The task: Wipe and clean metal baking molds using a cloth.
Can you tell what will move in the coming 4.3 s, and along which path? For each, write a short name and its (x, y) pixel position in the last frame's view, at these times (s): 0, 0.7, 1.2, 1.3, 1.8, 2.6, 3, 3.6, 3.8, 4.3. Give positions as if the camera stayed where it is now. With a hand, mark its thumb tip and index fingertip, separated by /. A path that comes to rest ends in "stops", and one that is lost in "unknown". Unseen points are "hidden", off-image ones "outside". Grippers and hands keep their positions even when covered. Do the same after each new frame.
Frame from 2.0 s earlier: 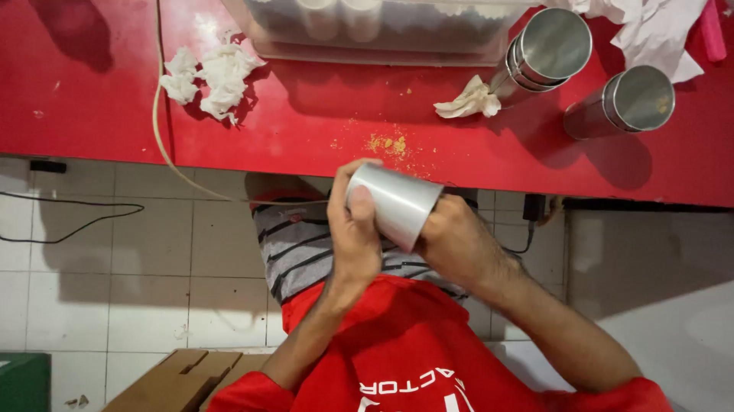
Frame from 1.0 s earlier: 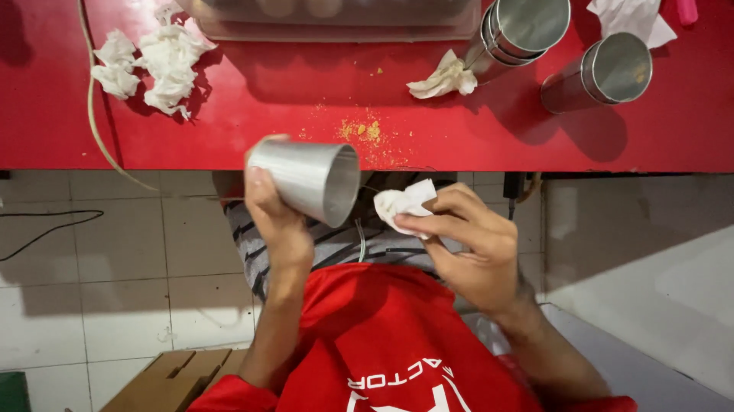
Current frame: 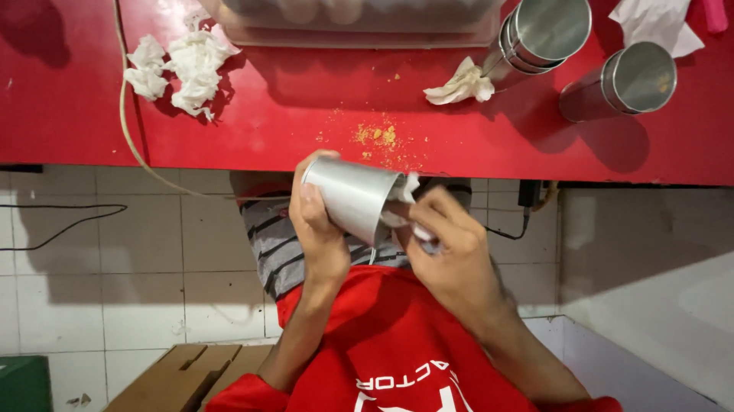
smooth aluminum cup mold: (352, 198) (381, 222) (371, 224) (374, 225) (372, 217) (400, 218) (334, 190) (327, 187) (371, 212) (386, 223)
white tissue wad: (407, 206) hidden hidden hidden hidden hidden (412, 232) (407, 225) hidden hidden
left hand: (300, 188)/(332, 158) (345, 222)/(348, 169) (340, 220)/(335, 172) (341, 224)/(341, 176) (345, 204)/(347, 176) (376, 232)/(364, 174) (310, 205)/(288, 159) (299, 194)/(292, 157) (347, 218)/(338, 161) (372, 241)/(341, 174)
right hand: (403, 229)/(405, 212) (394, 242)/(384, 206) (387, 272)/(373, 238) (383, 266)/(378, 223) (394, 272)/(369, 223) (394, 283)/(387, 247) (425, 260)/(412, 236) (422, 246)/(413, 221) (387, 253)/(379, 226) (409, 262)/(379, 236)

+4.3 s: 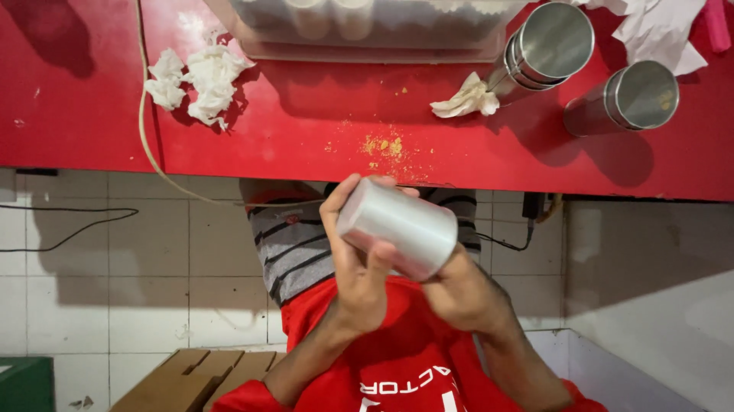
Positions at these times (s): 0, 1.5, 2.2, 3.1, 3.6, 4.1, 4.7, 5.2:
smooth aluminum cup mold: (398, 228) (400, 226) (334, 198) (390, 238) (399, 230) (387, 236) (351, 194) (371, 201)
white tissue wad: hidden hidden (394, 243) hidden hidden hidden (380, 237) (393, 228)
left hand: (384, 244)/(357, 179) (385, 241)/(384, 180) (287, 191)/(320, 168) (365, 239)/(370, 195) (394, 239)/(371, 196) (363, 240)/(367, 205) (326, 187)/(359, 182) (355, 188)/(362, 174)
right hand: (418, 269)/(390, 242) (390, 313)/(392, 252) (409, 274)/(405, 252) (396, 281)/(373, 254) (416, 271)/(403, 242) (389, 283)/(376, 263) (394, 247)/(390, 234) (412, 253)/(398, 238)

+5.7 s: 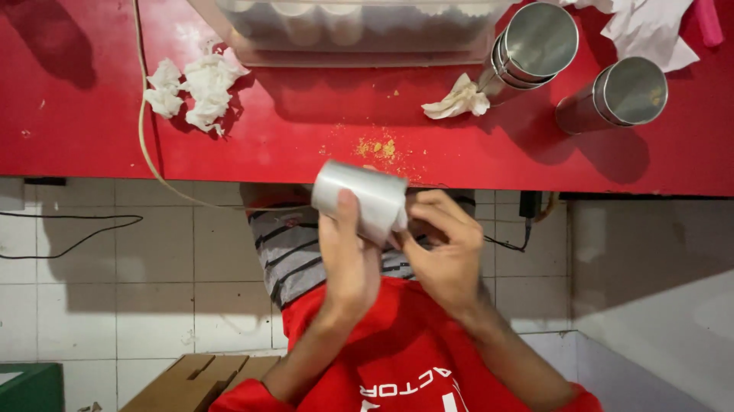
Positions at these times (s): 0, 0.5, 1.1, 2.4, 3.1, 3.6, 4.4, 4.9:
smooth aluminum cup mold: (360, 201) (401, 232) (327, 194) (388, 219) (365, 197) (299, 180) (329, 192) (322, 201)
white tissue wad: (400, 221) (436, 225) (485, 232) hidden hidden (396, 258) (435, 260) (472, 253)
left hand: (338, 196)/(354, 179) (405, 238)/(378, 192) (269, 178)/(319, 157) (371, 213)/(375, 189) (327, 187)/(371, 168) (259, 177)/(294, 149) (277, 177)/(323, 159) (280, 179)/(326, 162)
right hand: (397, 226)/(400, 207) (417, 253)/(413, 217) (490, 247)/(502, 239) (396, 251)/(386, 237) (400, 247)/(377, 231) (421, 274)/(403, 256) (468, 272)/(449, 261) (486, 269)/(485, 252)

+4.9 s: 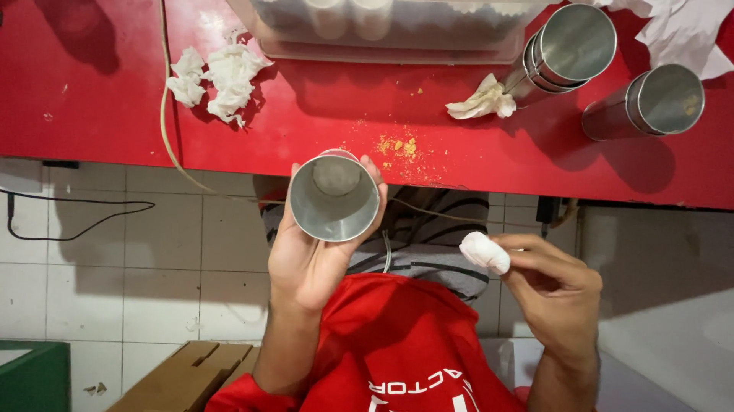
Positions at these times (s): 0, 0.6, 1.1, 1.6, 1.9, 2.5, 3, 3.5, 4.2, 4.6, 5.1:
smooth aluminum cup mold: (335, 196) (406, 235) (438, 230) (457, 235) (453, 256) (425, 234) (408, 234) (423, 256) (392, 276) (391, 316) (384, 338)
left hand: (293, 172)/(340, 156) (372, 244)/(401, 187) (435, 245)/(422, 192) (425, 257)/(411, 208) (441, 284)/(437, 207) (387, 236)/(391, 208) (362, 225)/(388, 198) (390, 271)/(377, 224) (352, 269)/(376, 221) (354, 317)/(376, 260) (340, 336)/(369, 281)
right hand: (499, 268)/(499, 252) (405, 256)/(414, 231) (449, 241)/(441, 208) (471, 246)/(442, 205) (469, 271)/(452, 231) (454, 253)/(427, 215) (419, 277)/(395, 237) (456, 255)/(423, 225) (402, 301)/(398, 263) (406, 319)/(418, 283) (398, 341)/(392, 310)

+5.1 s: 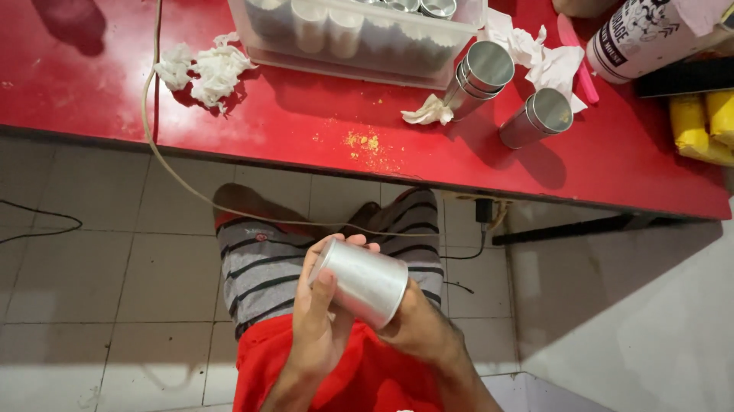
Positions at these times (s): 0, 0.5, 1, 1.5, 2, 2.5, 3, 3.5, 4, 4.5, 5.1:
smooth aluminum cup mold: (360, 282) (362, 289) (358, 288) (343, 279) (351, 263) (325, 224) (350, 209) (322, 215) (313, 221) (296, 227) (296, 231)
white tissue wad: hidden hidden hidden hidden hidden (440, 192) (392, 210) (337, 231) hidden hidden hidden
stained crumpled tissue: (429, 112) (429, 112) (429, 112) (429, 112) (429, 112) (429, 112) (429, 112) (421, 126) (415, 137) (395, 112) (399, 143)
left hand: (322, 271)/(341, 239) (328, 276)/(343, 246) (319, 274)/(341, 250) (298, 272)/(323, 239) (308, 250)/(334, 228) (276, 212)/(310, 195) (304, 193)/(332, 182) (268, 200)/(313, 183) (260, 207)/(302, 188) (244, 218)/(283, 199) (245, 222)/(282, 203)
right hand: (363, 318)/(357, 283) (364, 316)/(361, 285) (361, 318)/(358, 302) (381, 315)/(365, 305) (388, 307)/(375, 292) (439, 207)/(442, 187) (374, 248)/(365, 211) (433, 144)/(431, 119) (417, 156)/(424, 144) (397, 125)/(400, 114) (398, 162)/(397, 148)

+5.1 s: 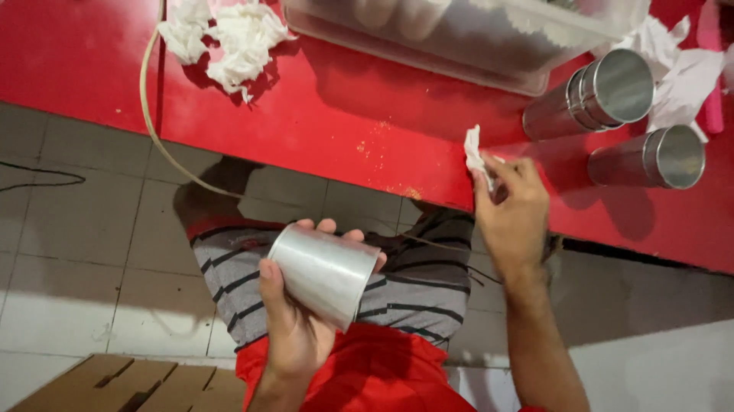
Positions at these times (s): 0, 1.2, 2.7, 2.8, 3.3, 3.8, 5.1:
smooth aluminum cup mold: (323, 275) (325, 263) (287, 250) (287, 254) (260, 260) (243, 258) (295, 271)
white tissue wad: hidden hidden (316, 268) (317, 272) (291, 273) (274, 272) (326, 294)
stained crumpled tissue: (476, 156) (437, 90) (443, 79) (380, 107) (369, 120) (407, 124) (407, 124)
left hand: (259, 262)/(310, 226) (260, 247)/(312, 217) (217, 242)/(271, 207) (217, 243)/(271, 208) (182, 260)/(245, 218) (166, 263)/(228, 218) (220, 265)/(285, 220)
right hand: (467, 178)/(471, 160) (440, 102)/(442, 84) (446, 101)/(446, 84) (381, 123)/(378, 103) (371, 137)/(359, 119) (311, 280)/(293, 282) (314, 276)/(327, 233)

